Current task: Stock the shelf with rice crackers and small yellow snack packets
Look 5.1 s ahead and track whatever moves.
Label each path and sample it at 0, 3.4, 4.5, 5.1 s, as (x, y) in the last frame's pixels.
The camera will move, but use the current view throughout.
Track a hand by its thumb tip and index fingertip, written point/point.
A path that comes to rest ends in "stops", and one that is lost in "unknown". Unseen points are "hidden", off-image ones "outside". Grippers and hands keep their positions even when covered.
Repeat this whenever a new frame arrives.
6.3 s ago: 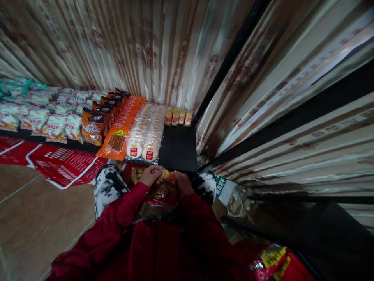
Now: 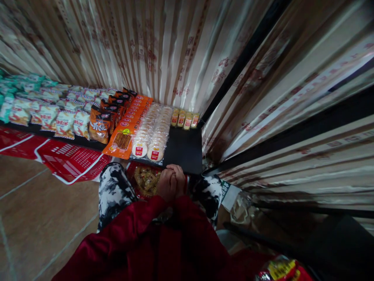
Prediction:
small yellow snack packet: hidden (158, 187) (161, 181) (174, 168)
left hand: (173, 176)/(177, 176) (154, 186)/(151, 184) (159, 173)/(157, 173) (172, 161)/(169, 161)
right hand: (172, 172)/(166, 169) (163, 184)/(161, 183) (170, 180)/(163, 183) (176, 173)/(171, 171)

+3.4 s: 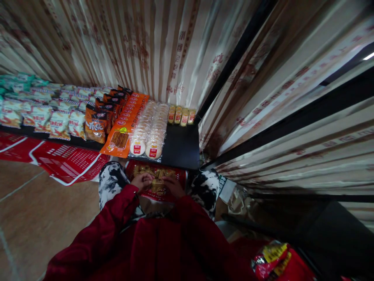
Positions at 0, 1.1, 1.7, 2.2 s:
small yellow snack packet: (158, 183) (161, 177) (172, 165) (184, 144)
left hand: (154, 183)/(150, 181) (158, 170)/(156, 170) (170, 158)/(167, 158) (181, 148)/(181, 145)
right hand: (162, 180)/(161, 180) (168, 176)/(163, 179) (174, 169)/(169, 167) (183, 148)/(184, 146)

